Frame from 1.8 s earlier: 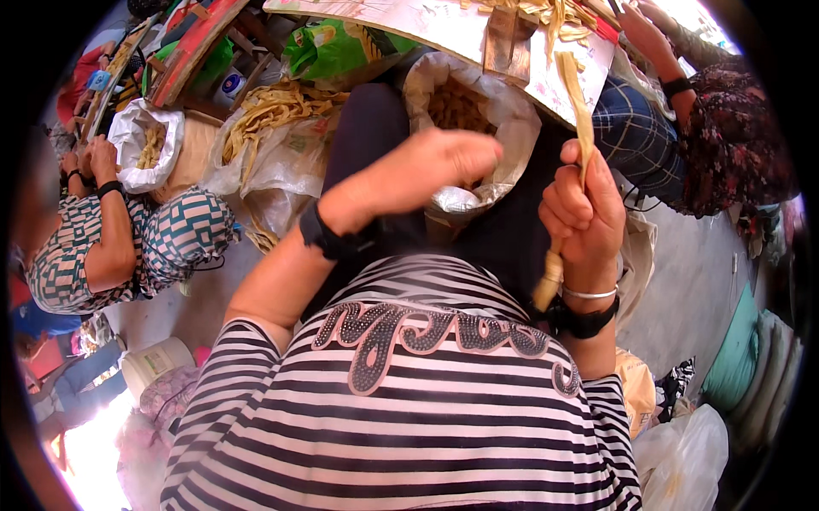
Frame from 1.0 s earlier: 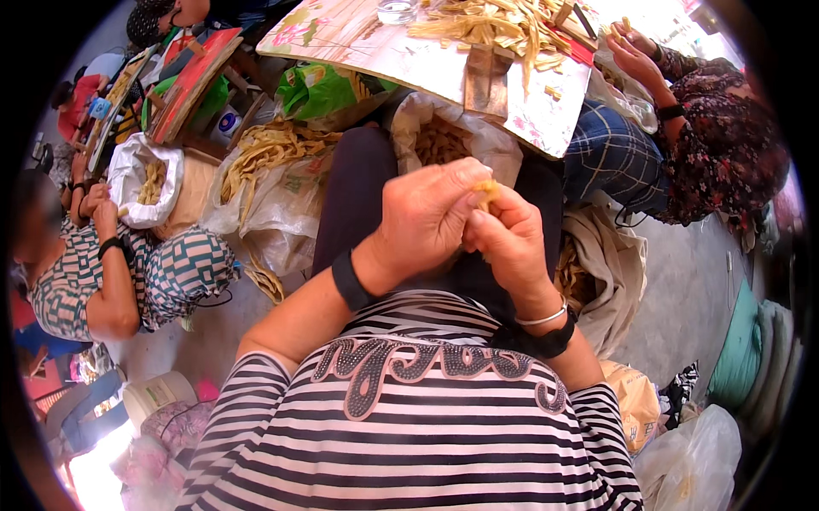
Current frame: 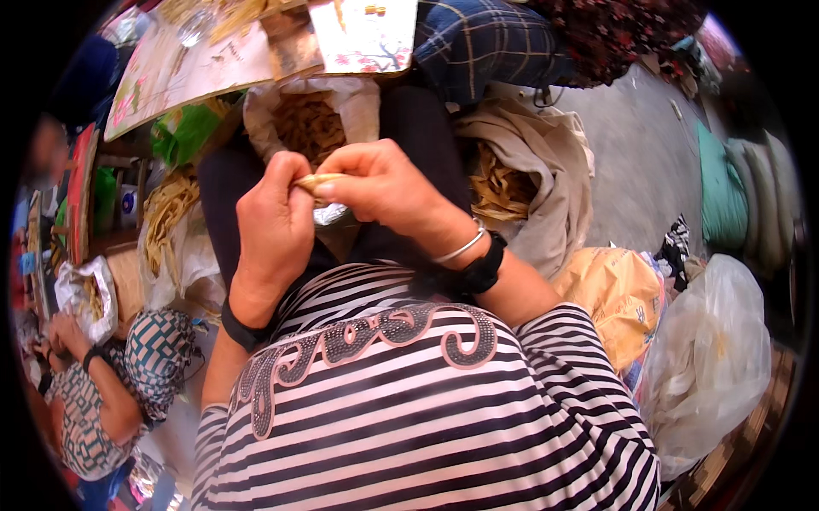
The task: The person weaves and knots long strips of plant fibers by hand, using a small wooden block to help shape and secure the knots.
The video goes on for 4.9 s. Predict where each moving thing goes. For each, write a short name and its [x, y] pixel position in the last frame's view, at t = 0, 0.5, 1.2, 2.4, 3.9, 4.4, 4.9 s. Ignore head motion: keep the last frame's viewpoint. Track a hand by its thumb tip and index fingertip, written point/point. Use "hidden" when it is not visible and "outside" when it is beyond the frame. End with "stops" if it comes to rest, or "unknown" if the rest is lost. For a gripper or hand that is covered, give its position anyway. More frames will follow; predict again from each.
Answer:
short yellow fiber strip: [315, 185] [327, 174] [334, 189] [294, 45] [279, 71] [251, 117] [265, 131]
left hand: [299, 186]/[307, 176] [323, 193]/[316, 188] [303, 205]/[288, 186] [285, 58]/[282, 52] [265, 75]/[281, 61] [217, 78]/[234, 95] [198, 100]/[231, 120]
right hand: [322, 189]/[324, 191] [340, 159]/[332, 178] [357, 180]/[369, 194] [319, 30]/[321, 31] [312, 66]/[314, 59] [291, 116]/[285, 112] [291, 144]/[299, 131]

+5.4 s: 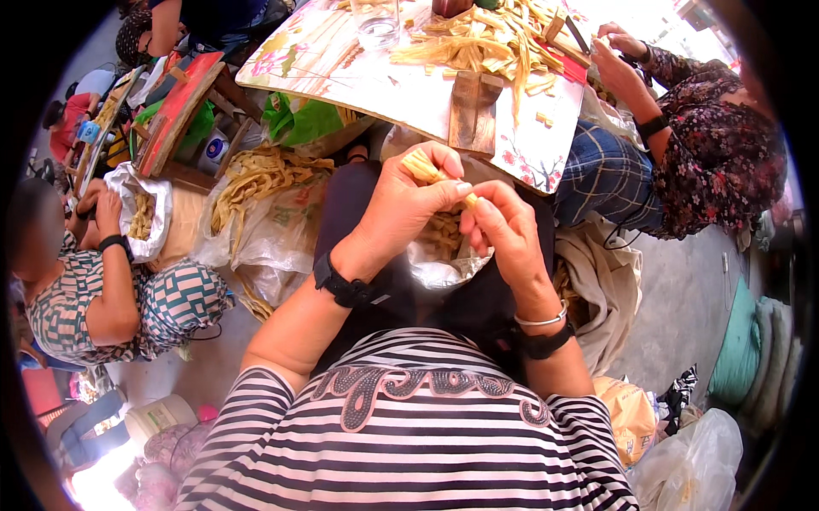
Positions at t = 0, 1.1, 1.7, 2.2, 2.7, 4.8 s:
short yellow fiber strip: [438, 178] [458, 141] [447, 121] [417, 128] [448, 192] hidden
left hand: [467, 189]/[457, 174] [463, 144]/[460, 129] [451, 125]/[449, 116] [427, 129]/[428, 119] [447, 197]/[441, 183] [532, 240]/[513, 244]
right hand: [478, 198]/[466, 208] [501, 151]/[500, 150] [483, 125]/[482, 123] [508, 138]/[507, 137] [468, 183]/[452, 216] unknown

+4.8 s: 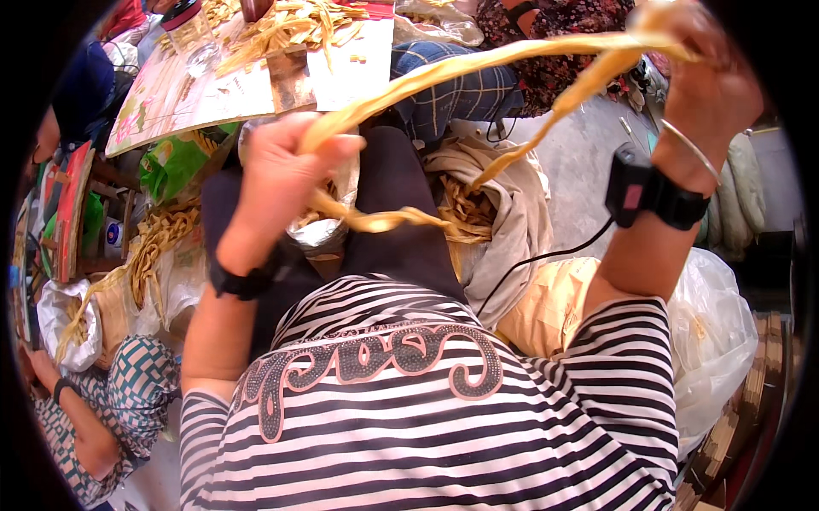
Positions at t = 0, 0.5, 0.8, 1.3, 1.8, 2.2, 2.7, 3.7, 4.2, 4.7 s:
long yellow fiber strip: [493, 57] [380, 118] [377, 126] [306, 57] [238, 145] [254, 163] [290, 135] [321, 150] [324, 140] [322, 141]
left hand: [355, 136]/[345, 151] [232, 138]/[202, 155] [228, 147]/[204, 160] [351, 141]/[341, 125] [203, 110]/[234, 107] [203, 128]/[220, 119] [271, 168]/[279, 145] [317, 166]/[305, 162] [283, 152]/[269, 177] [297, 155]/[292, 160]

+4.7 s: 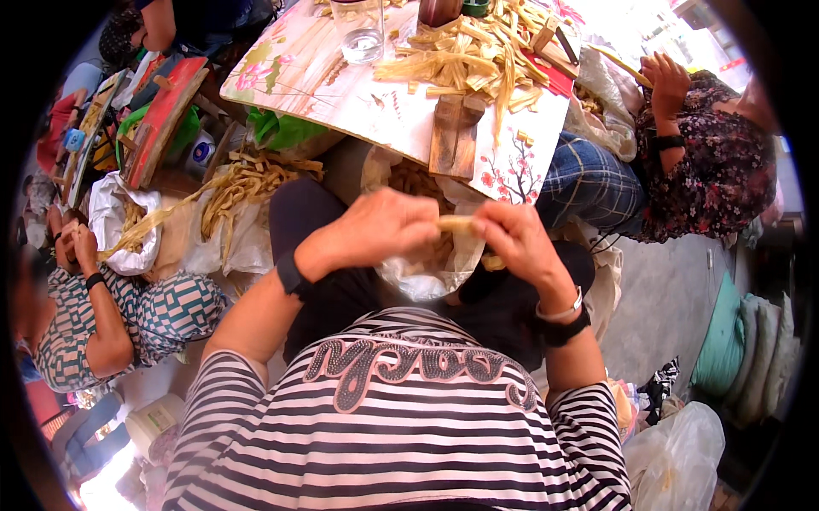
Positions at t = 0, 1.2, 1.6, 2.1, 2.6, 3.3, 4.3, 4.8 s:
long yellow fiber strip: [461, 225] [416, 209] [454, 196] [453, 253] [457, 249] [458, 242] [453, 140] [440, 173]
left hand: [433, 229]/[425, 226] [385, 162]/[394, 149] [432, 218]/[453, 196] [442, 235]/[448, 233] [442, 228]/[442, 220] [429, 229]/[412, 256] [437, 142]/[433, 135] [445, 181]/[450, 178]
right hand: [477, 222]/[480, 225] [440, 213]/[417, 222] [441, 210]/[448, 214] [462, 238]/[453, 244] [473, 250]/[458, 246] [483, 246]/[479, 248] [474, 144]/[477, 147] [453, 172]/[442, 192]

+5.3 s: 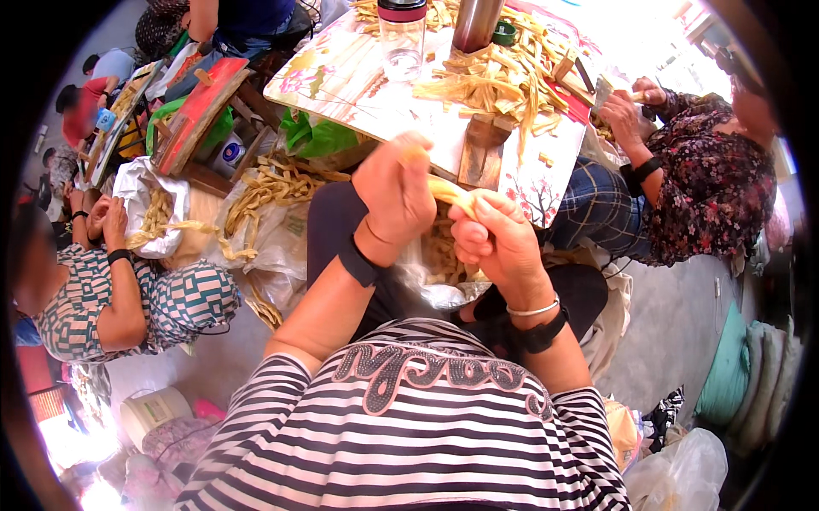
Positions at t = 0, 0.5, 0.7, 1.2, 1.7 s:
long yellow fiber strip: [450, 194] [478, 206] [468, 230] [469, 241] [470, 223]
left hand: [416, 147]/[423, 141] [449, 223]/[460, 210] [451, 227]/[461, 218] [455, 221]/[451, 219] [468, 237]/[455, 242]
right hand: [473, 206]/[451, 214] [472, 215]/[459, 219] [479, 219]/[467, 232] [485, 245]/[469, 239] [486, 224]/[471, 221]

